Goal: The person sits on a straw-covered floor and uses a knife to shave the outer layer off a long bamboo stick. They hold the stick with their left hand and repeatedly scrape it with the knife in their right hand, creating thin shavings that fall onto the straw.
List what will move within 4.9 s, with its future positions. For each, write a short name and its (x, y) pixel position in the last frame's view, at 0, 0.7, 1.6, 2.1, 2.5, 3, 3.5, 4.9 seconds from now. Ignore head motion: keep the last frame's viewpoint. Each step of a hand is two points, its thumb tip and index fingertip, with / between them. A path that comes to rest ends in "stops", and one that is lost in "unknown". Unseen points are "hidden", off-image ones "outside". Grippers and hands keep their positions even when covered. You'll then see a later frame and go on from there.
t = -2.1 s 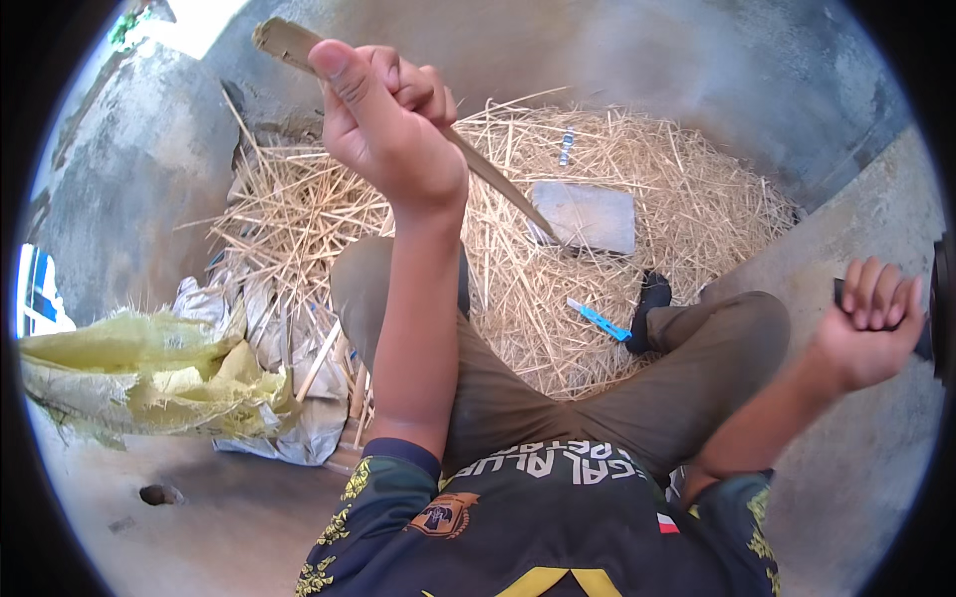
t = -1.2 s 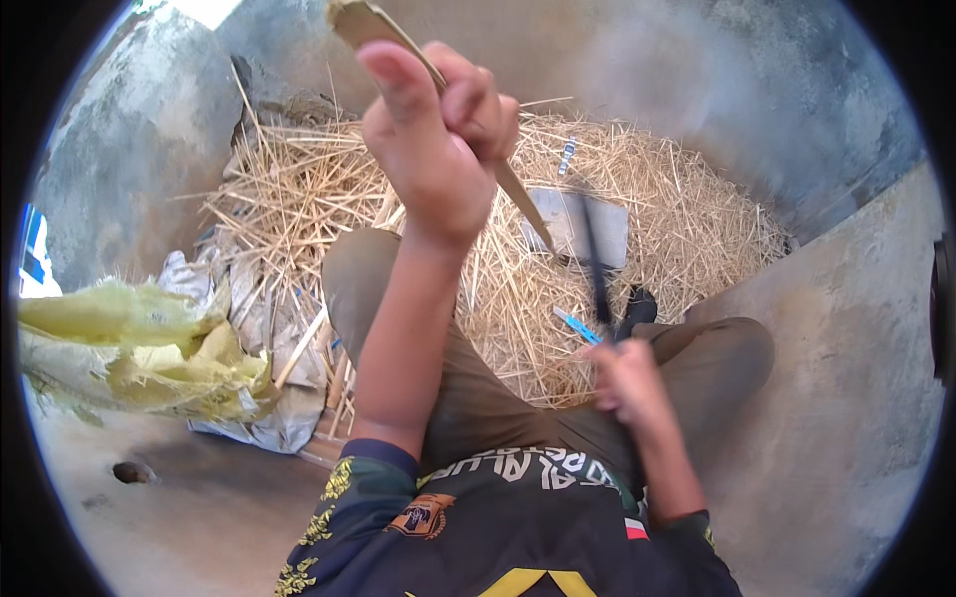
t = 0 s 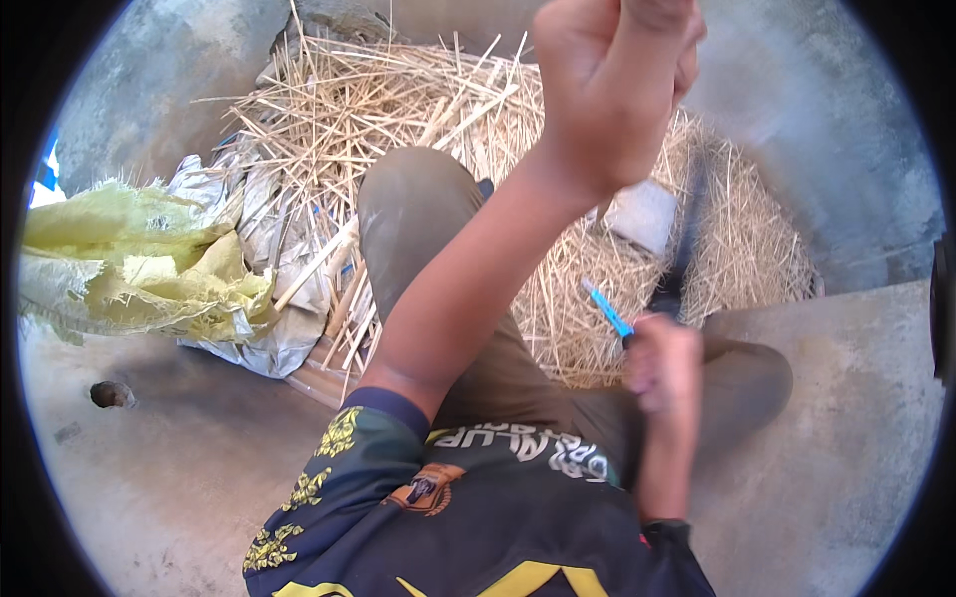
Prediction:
long bamboo stick: (602, 210) (628, 123) (658, 167) (610, 100) (682, 136) (773, 82) (653, 181) outside
large black knife: (687, 231) (757, 209) (882, 512) (890, 393) (617, 230) (643, 269) hidden (600, 252)
left hand: outside/(662, 58) outside/(568, 20) outside/(640, 31) outside/(552, 17) outside/(635, 29) (787, 129)/(734, 164) outside/(627, 66) outside/(613, 78)
right hand: (655, 319)/(663, 347) (706, 281)/(696, 322) (894, 426)/(868, 433) unknown

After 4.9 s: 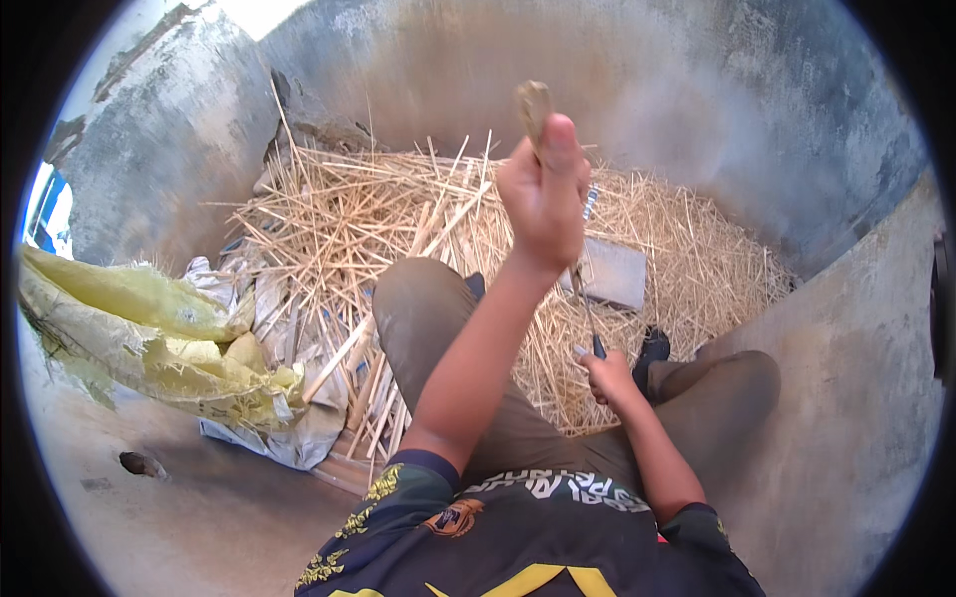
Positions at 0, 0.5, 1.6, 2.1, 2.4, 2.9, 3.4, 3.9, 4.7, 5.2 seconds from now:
long bamboo stick: (535, 112) (534, 100) (557, 210) (594, 234) (563, 217) (567, 214) (584, 219) (584, 229) (542, 124) (559, 126)
large black knife: (587, 316) (590, 295) (698, 209) (588, 300) (822, 219) (697, 272) (589, 312) (789, 350) (651, 257) (594, 317)
left hand: (547, 123)/(565, 181) (542, 113)/(564, 169) (453, 100)/(508, 162) (479, 105)/(535, 168) (460, 101)/(512, 162) (466, 105)/(522, 165) (495, 115)/(539, 167) (512, 118)/(534, 167) (566, 140)/(574, 187) (568, 123)/(582, 179)
right hand: (582, 360)/(593, 371) (592, 347)/(608, 365) (689, 263)/(686, 292) (632, 342)/(632, 358) (786, 277)/(785, 304) (627, 353)/(636, 372) (578, 362)/(589, 373) (723, 348)/(702, 365) (627, 324)/(630, 339) (587, 368)/(596, 380)

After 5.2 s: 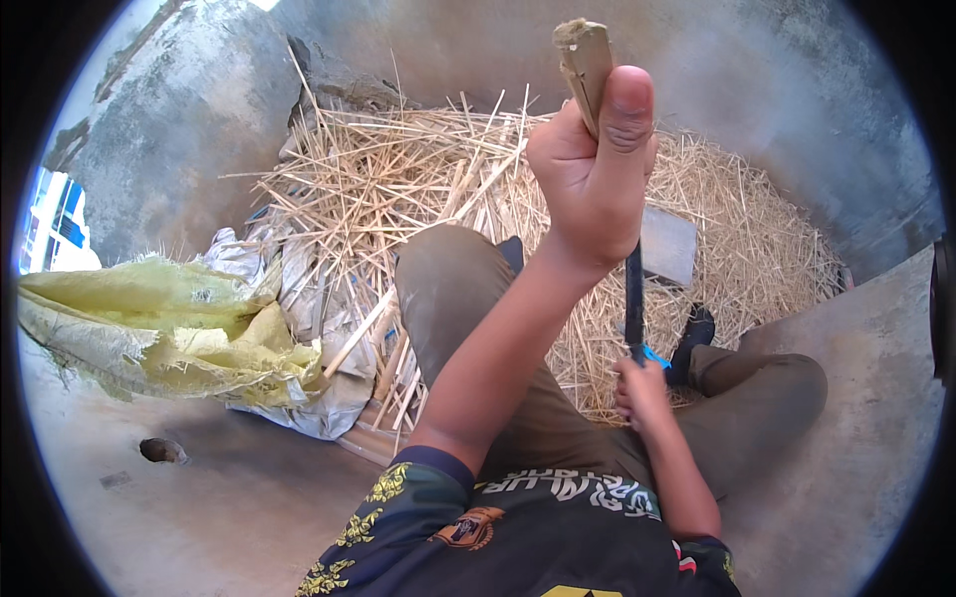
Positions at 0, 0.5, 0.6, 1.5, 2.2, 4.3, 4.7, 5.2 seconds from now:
long bamboo stick: (589, 75) (574, 45) (525, 52) (598, 193) (641, 233) (761, 148) (639, 228) (599, 206)
large black knife: (633, 298) (640, 295) (650, 262) (871, 330) hidden (675, 328) (794, 199) (622, 267)
left hand: (602, 70)/(624, 149) (535, 49)/(593, 123) (522, 60)/(578, 125) (476, 50)/(550, 126) (521, 57)/(558, 133) (759, 174)/(730, 216) (588, 50)/(619, 125) (515, 37)/(565, 92)
right hand: (623, 355)/(632, 370) (687, 332)/(685, 340) (650, 332)/(652, 346) (890, 312)/(874, 353) (694, 340)/(690, 363) (664, 355)/(685, 368) (765, 267)/(772, 304) (633, 314)/(640, 326)

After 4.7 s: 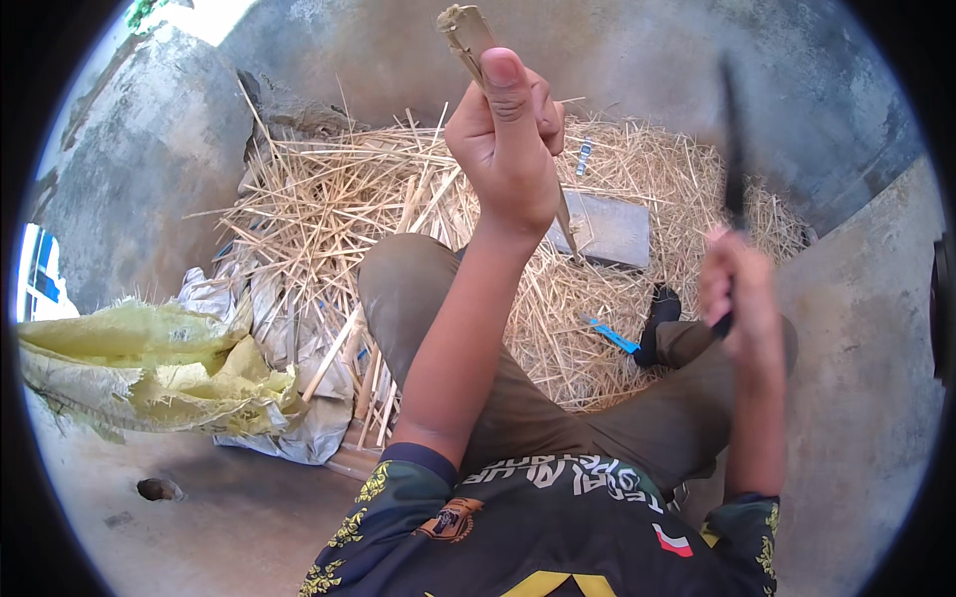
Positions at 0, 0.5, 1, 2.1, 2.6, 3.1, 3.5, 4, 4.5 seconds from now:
long bamboo stick: (562, 209) (528, 196) (547, 177) (565, 178) (555, 164) (545, 170) (557, 198) (522, 164) (537, 175)
large black knife: (733, 164) (580, 257) (577, 241) (567, 257) (651, 170) (580, 235) (673, 177) (582, 247) (578, 261)
left hand: (490, 56)/(536, 118) (432, 53)/(488, 96) (440, 45)/(499, 92) (411, 52)/(492, 110) (412, 54)/(486, 102) (414, 60)/(495, 111) (455, 64)/(523, 111) (389, 62)/(462, 99) (405, 69)/(477, 109)
right hand: (713, 235)/(725, 269) (595, 301)/(604, 313) (583, 294)/(594, 312) (570, 295)/(573, 307) (607, 245)/(601, 258) (572, 288)/(595, 297) (607, 249)/(605, 267) (582, 299)/(592, 307) (583, 281)/(588, 300)

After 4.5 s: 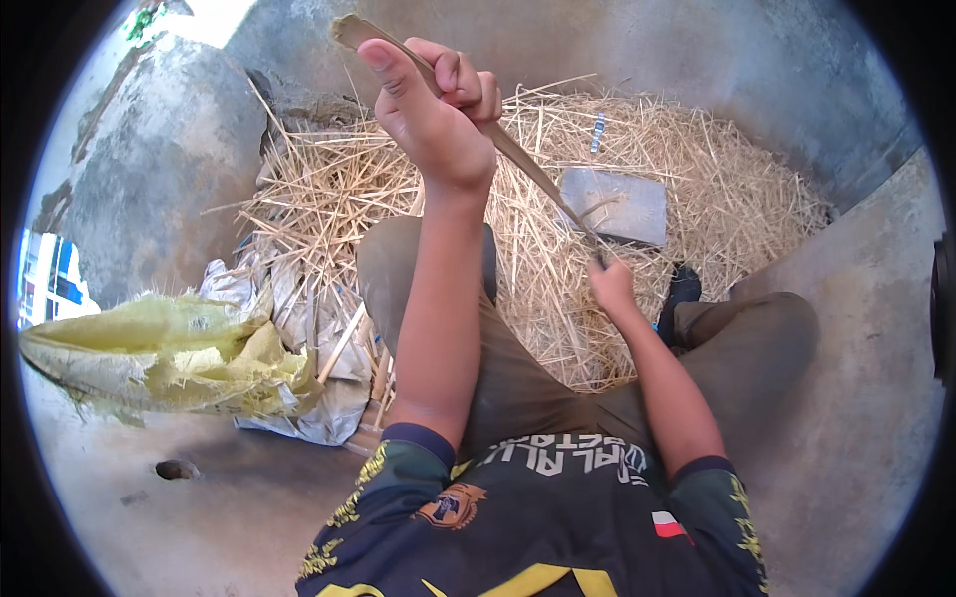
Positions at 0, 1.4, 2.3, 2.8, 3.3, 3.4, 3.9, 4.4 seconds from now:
long bamboo stick: (508, 146) (476, 148) (477, 166) (410, 209) (441, 141) (429, 151) (552, 164) (524, 147)
large black knife: (589, 239) (763, 25) (744, 183) (747, 216) (723, 203) (722, 201) (698, 193) (681, 196)
left hand: (362, 60)/(447, 88) (331, 61)/(434, 106) (174, 142)/(335, 145) (79, 289)/(203, 262) (234, 100)/(331, 102) (215, 124)/(313, 121) (287, 96)/(441, 109) (313, 73)/(445, 75)
right hand: (593, 259)/(600, 279) (720, 114)/(739, 160) (691, 254)/(691, 281) (695, 256)/(699, 283) (678, 257)/(683, 282) (676, 258)/(682, 282) (657, 261)/(666, 285) (648, 266)/(651, 286)

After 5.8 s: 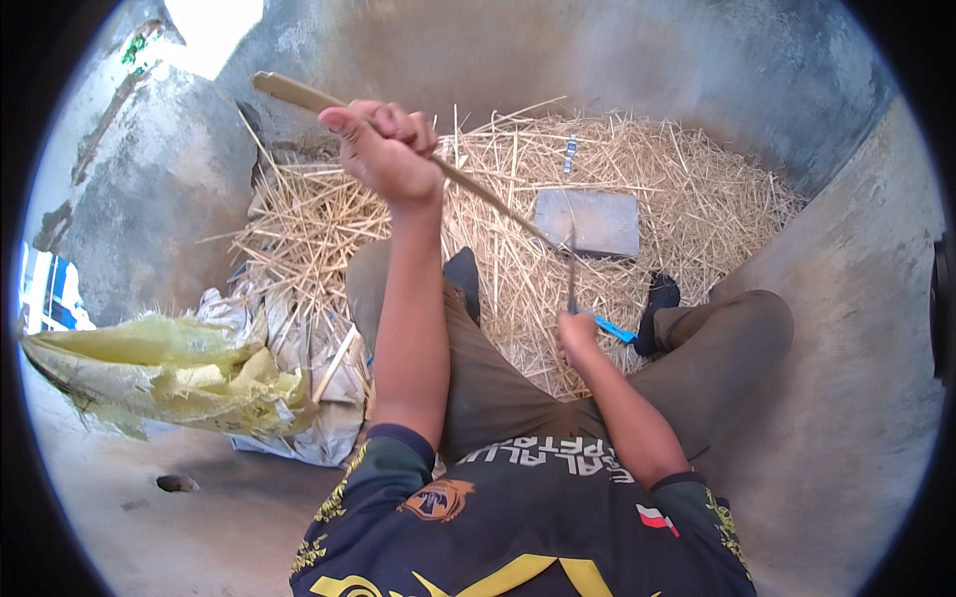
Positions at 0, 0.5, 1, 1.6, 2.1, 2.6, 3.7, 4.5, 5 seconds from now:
long bamboo stick: (451, 172) (446, 168) (447, 177) (449, 179) (450, 181) (456, 190) (474, 204) (348, 104) (355, 115)
large black knife: (572, 272) (550, 265) (557, 264) (585, 256) (569, 245) (541, 259) (567, 172) (673, 192) (643, 110)
left hand: (314, 126)/(381, 129) (304, 125)/(377, 134) (302, 139)/(372, 139) (313, 135)/(377, 136) (331, 123)/(383, 136) (342, 116)/(382, 129) (365, 118)/(403, 132) (389, 121)/(381, 125) (387, 125)/(386, 130)
right hand: (560, 309)/(559, 326) (559, 289)/(566, 305) (553, 282)/(560, 299) (560, 292)/(565, 304) (562, 296)/(568, 311) (552, 292)/(558, 311) (552, 248)/(557, 275) (555, 251)/(568, 275) (584, 207)/(596, 239)

